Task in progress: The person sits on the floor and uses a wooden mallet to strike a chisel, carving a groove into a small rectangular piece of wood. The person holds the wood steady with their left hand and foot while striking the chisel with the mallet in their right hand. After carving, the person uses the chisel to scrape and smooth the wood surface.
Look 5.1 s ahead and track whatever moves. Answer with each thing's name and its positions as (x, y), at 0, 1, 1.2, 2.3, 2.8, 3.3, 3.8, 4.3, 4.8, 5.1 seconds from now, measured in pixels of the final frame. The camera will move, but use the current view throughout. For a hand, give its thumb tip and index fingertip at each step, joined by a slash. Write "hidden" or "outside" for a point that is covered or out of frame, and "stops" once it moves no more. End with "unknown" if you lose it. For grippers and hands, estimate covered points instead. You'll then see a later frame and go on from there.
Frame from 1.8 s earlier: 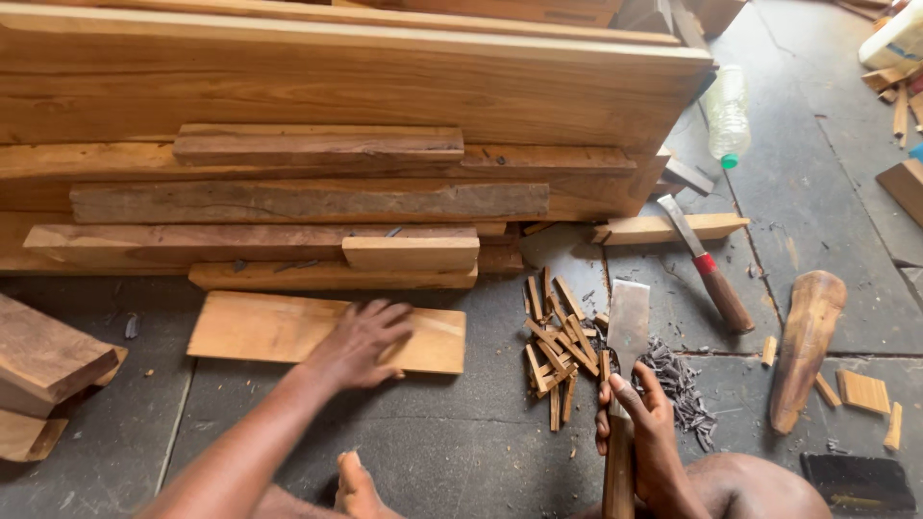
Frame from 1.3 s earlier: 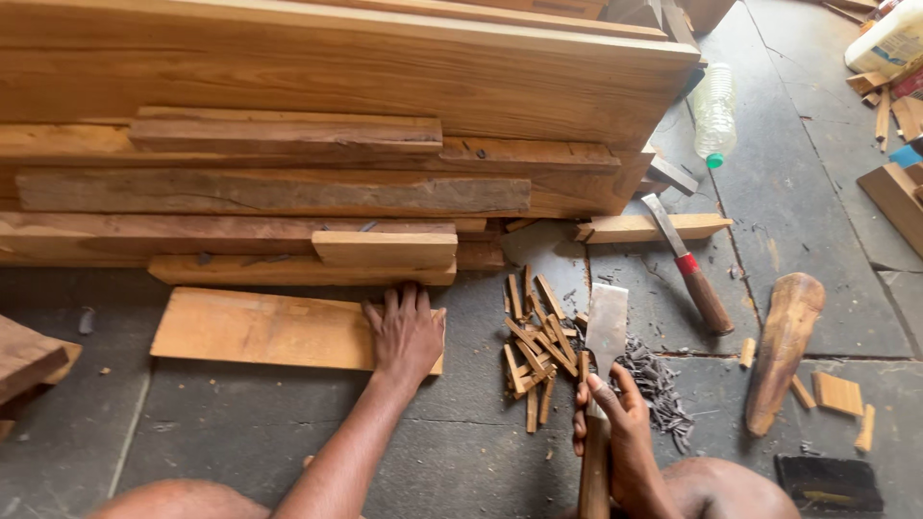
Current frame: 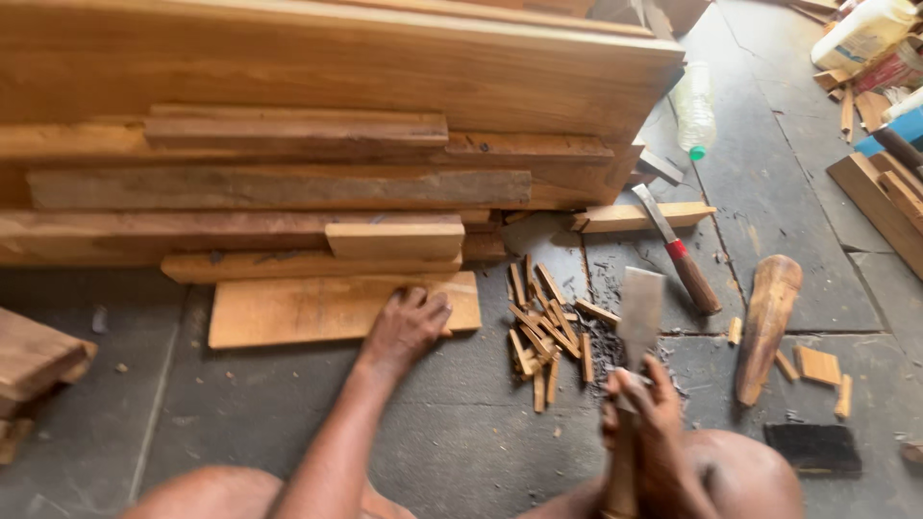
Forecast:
wide chisel with brown wooden handle: (632, 378) (613, 387) (563, 410) (501, 412) (485, 415) (485, 415) (492, 420) (500, 404) (487, 406) (490, 409)
small thin wooden peg: hidden (461, 307) (417, 297) (433, 300) stops
small thin wooden peg: hidden (438, 298) hidden hidden hidden hidden hidden (431, 328) (425, 321) (426, 322)
left hand: (435, 323)/(447, 307) (456, 318)/(451, 297) (421, 303)/(419, 289) (431, 326)/(432, 298) (434, 328)/(436, 301) (416, 314)/(437, 297) (413, 311)/(437, 294) (441, 328)/(433, 288) (436, 328)/(433, 306) (436, 329)/(433, 305)
right hand: (628, 377)/(628, 361) (609, 434)/(605, 413) (539, 435)/(544, 425) (490, 450)/(514, 380) (480, 451)/(487, 389) (477, 448)/(487, 384) (485, 455)/(500, 398) (495, 422)/(501, 388) (476, 422)/(485, 375) (476, 424)/(485, 377)

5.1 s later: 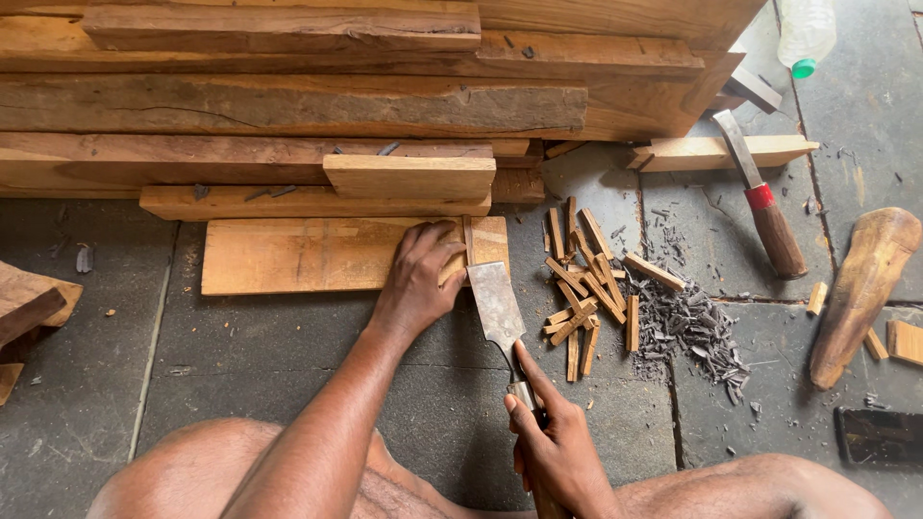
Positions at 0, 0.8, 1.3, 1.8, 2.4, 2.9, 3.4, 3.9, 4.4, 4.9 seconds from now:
wide chisel with brown wooden handle: (519, 382) (516, 384) (513, 387) (512, 384) (511, 385) (504, 355) (492, 322) (545, 352) (513, 381) (504, 380)
left hand: (462, 277)/(461, 250) (438, 266)/(467, 244) (482, 301)/(471, 241) (487, 302)/(470, 243) (486, 301)/(467, 243) (481, 264)/(418, 212) (473, 229)/(412, 208) (422, 282)/(442, 235) (420, 255)/(473, 235) (483, 304)/(468, 234)
right hand: (502, 399)/(517, 343) (502, 400)/(515, 341) (500, 406)/(515, 344) (500, 403)/(517, 345) (499, 399)/(512, 341) (489, 364)/(506, 316) (475, 330)/(496, 284) (544, 345)/(569, 298) (493, 391)/(511, 340) (488, 392)/(503, 342)

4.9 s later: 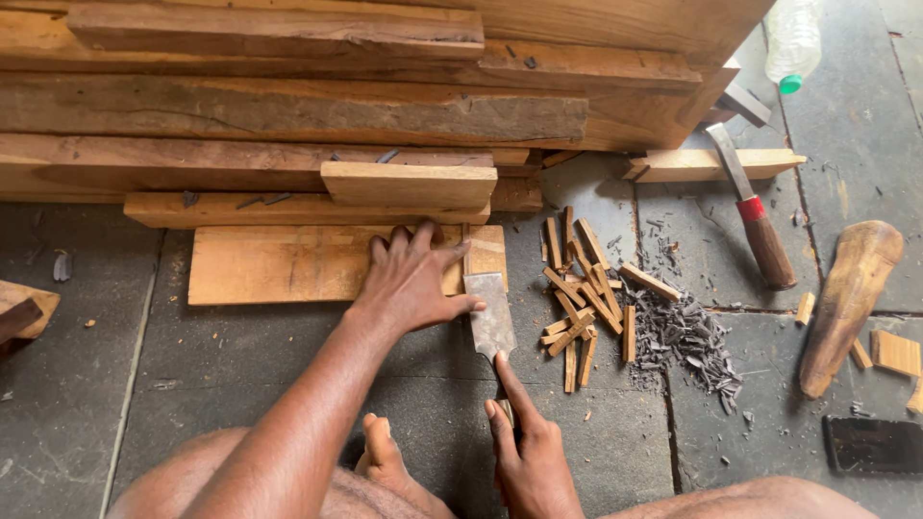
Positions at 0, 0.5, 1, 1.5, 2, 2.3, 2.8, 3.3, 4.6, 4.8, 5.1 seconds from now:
wide chisel with brown wooden handle: (502, 394) (496, 359) (481, 328) (547, 405) (522, 390) (507, 396) (499, 391) (488, 330) (515, 393) (510, 392) (507, 394)
left hand: (481, 316)/(465, 245) (480, 280)/(437, 266) (466, 250)/(422, 243) (481, 248)/(459, 244) (468, 258)/(456, 258) (469, 258)/(452, 264) (490, 313)/(410, 227) (482, 244)/(399, 215) (458, 279)/(470, 251) stops
right hand: (486, 406)/(501, 356) (486, 376)/(498, 329) (471, 336)/(491, 289) (530, 417)/(548, 368) (503, 403)/(518, 350) (493, 408)/(504, 354) (487, 404)/(499, 347) (478, 342)/(489, 294) (497, 403)/(509, 349) (496, 404)/(502, 348) (489, 402)/(500, 351)

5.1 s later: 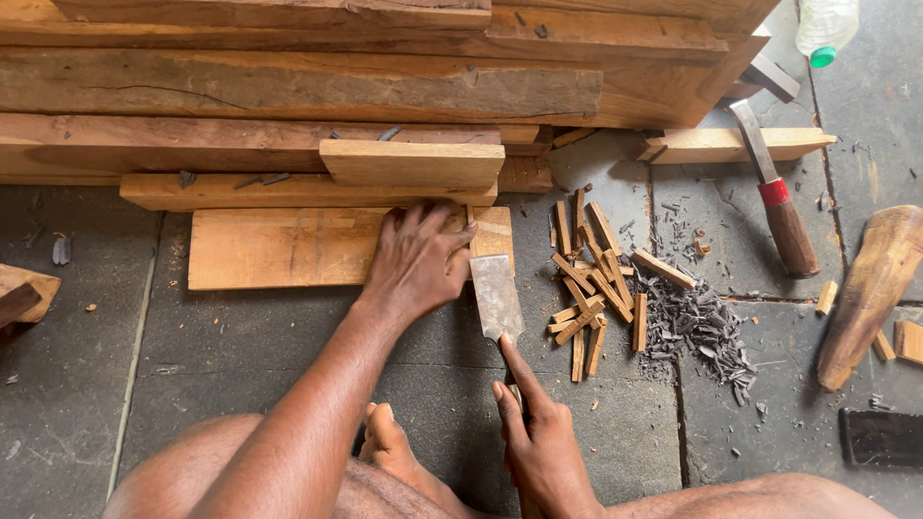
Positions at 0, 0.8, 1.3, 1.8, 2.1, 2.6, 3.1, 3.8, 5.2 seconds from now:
wide chisel with brown wooden handle: (511, 379) (492, 320) (478, 324) (536, 375) (513, 377) (503, 361) (480, 315) (533, 381) (492, 331)
left hand: (461, 262)/(468, 230) (478, 225)/(436, 229) (455, 255)/(422, 234) (436, 248)/(471, 227) (441, 253)/(472, 227) (491, 273)/(423, 204) (475, 229)/(424, 214) (470, 226)/(463, 232) (484, 244)/(433, 239)
right hand: (492, 388)/(504, 335) (477, 331)/(489, 282) (462, 327)/(483, 281) (515, 385)/(531, 336) (494, 388)/(504, 333) (486, 362)/(495, 310) (467, 324)/(484, 274) (516, 391)/(532, 339) (480, 337)/(490, 287)

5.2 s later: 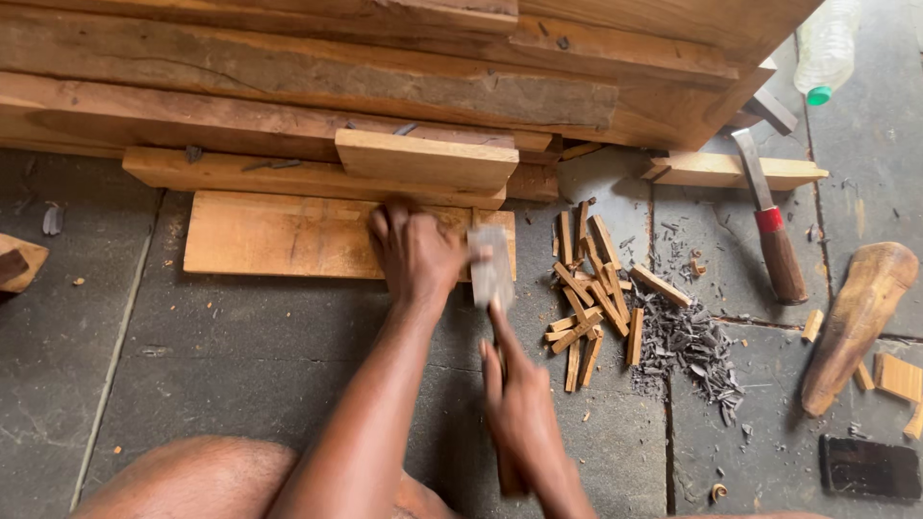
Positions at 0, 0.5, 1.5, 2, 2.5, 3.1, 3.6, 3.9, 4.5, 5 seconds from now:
wide chisel with brown wooden handle: (498, 343) (538, 352) (527, 382) (504, 390) (495, 394) (490, 385) (479, 336) (503, 360) (518, 366) (532, 374)
small thin wooden peg: (475, 222) (475, 222) (474, 242) (473, 242) (470, 242) (460, 241) (460, 241) (460, 241) (460, 241) (469, 243)
small thin wooden peg: hidden hidden hidden hidden hidden hidden hidden (438, 424) (438, 424) (471, 410)
left hand: (493, 256)/(442, 248) (438, 247)/(423, 228) (470, 237)/(464, 236) (476, 239)/(460, 237) (470, 238)/(461, 242) (483, 293)/(423, 228) (465, 286)/(432, 264) (372, 254)/(377, 242) (453, 246)/(443, 245) (473, 242)/(446, 235)
right hand: (485, 349)/(497, 299) (511, 352)/(556, 301) (510, 388)/(529, 336) (491, 400)/(505, 346) (484, 402)/(499, 351) (479, 393)/(493, 340) (471, 347)/(483, 299) (491, 364)/(508, 316) (510, 377)/(531, 352) (449, 414)/(470, 382)

